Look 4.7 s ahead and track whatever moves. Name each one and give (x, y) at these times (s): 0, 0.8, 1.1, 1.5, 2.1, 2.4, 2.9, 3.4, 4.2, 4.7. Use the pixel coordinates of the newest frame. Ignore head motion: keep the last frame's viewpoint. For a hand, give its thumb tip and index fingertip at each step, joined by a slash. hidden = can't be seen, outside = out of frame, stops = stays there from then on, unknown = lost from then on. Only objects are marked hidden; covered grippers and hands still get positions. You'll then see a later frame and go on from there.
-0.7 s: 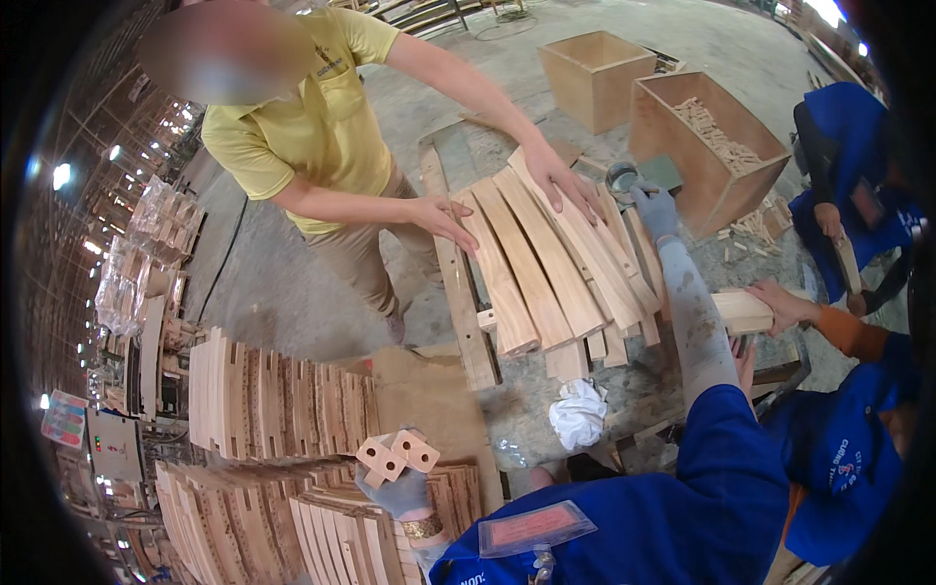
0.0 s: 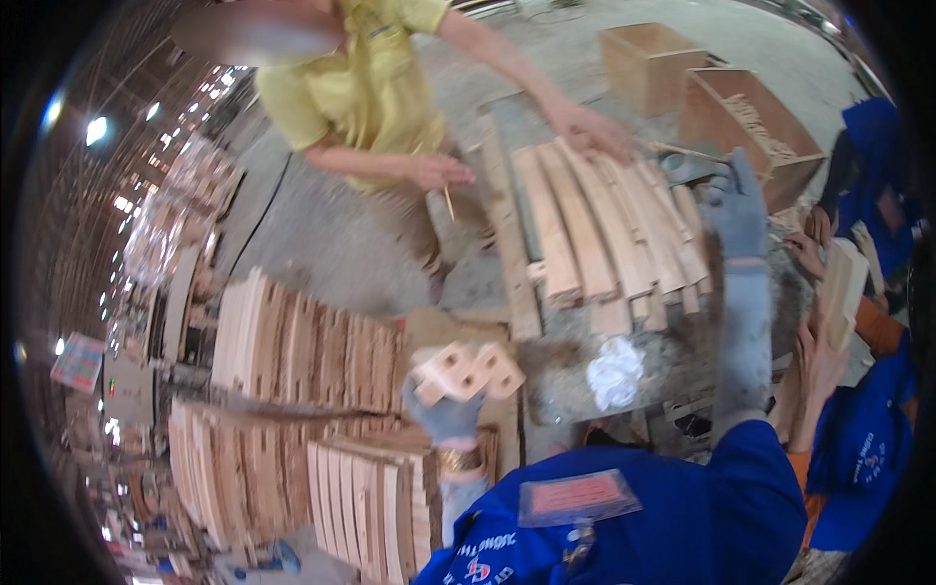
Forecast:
bundle of drilled wooden slats: (462, 374) (451, 399) (444, 399) (442, 393) (438, 397) (435, 398) (434, 403) (445, 416) (462, 366) (469, 372)
thin wooden glue stick: (702, 156) (582, 480) (580, 483) (594, 485) (571, 515) (557, 530) (770, 431) (680, 158) (721, 162) (628, 477)
left hand: (477, 374)/(441, 362) (420, 412)/(411, 376) (406, 412)/(404, 378) (456, 406)/(393, 391) (452, 410)/(394, 391) (449, 406)/(389, 394) (456, 410)/(392, 389) (470, 404)/(449, 398) (487, 371)/(436, 355) (455, 385)/(429, 360)
right hand: (736, 162)/(726, 165) (556, 479)/(561, 474) (559, 479)/(562, 468) (591, 479)/(593, 468) (541, 523)/(544, 510) (551, 532)/(545, 534) (742, 415)/(740, 394) (687, 162)/(686, 158) (756, 173)/(744, 163) (641, 479)/(639, 478)

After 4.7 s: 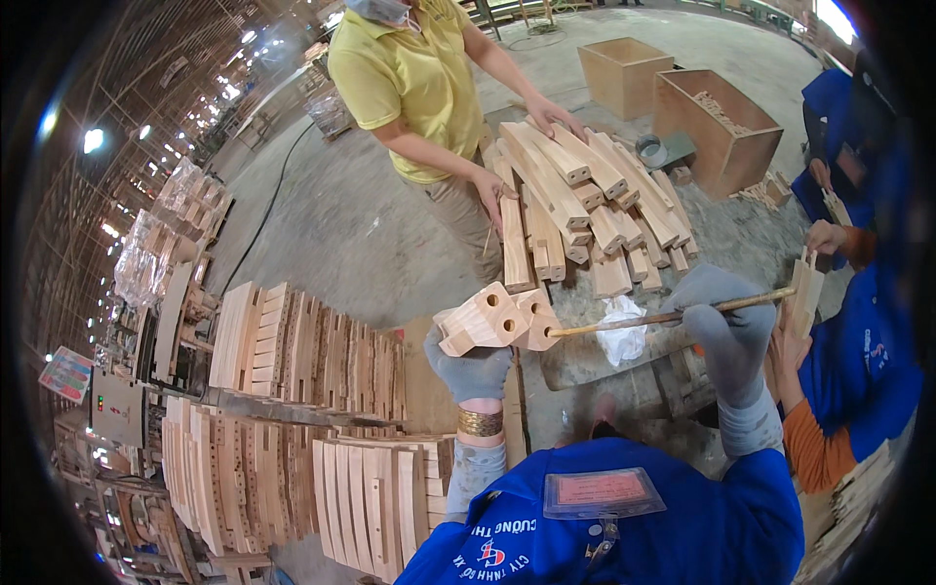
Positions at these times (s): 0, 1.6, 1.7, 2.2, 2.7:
bundle of drilled wooden slats: (494, 320) (729, 253) (723, 253) (729, 244) (729, 244)
thin wooden glue stick: (673, 316) (775, 290) (771, 277) (747, 282) (742, 262)
left hand: (483, 328)/(455, 313) (746, 255)/(731, 252) (743, 260)/(720, 255) (716, 152)/(708, 133) (597, 138)/(605, 133)
right hand: (684, 315)/(682, 312) (763, 277)/(770, 258) (761, 266)/(768, 250) (752, 288)/(764, 274) (745, 273)/(756, 264)

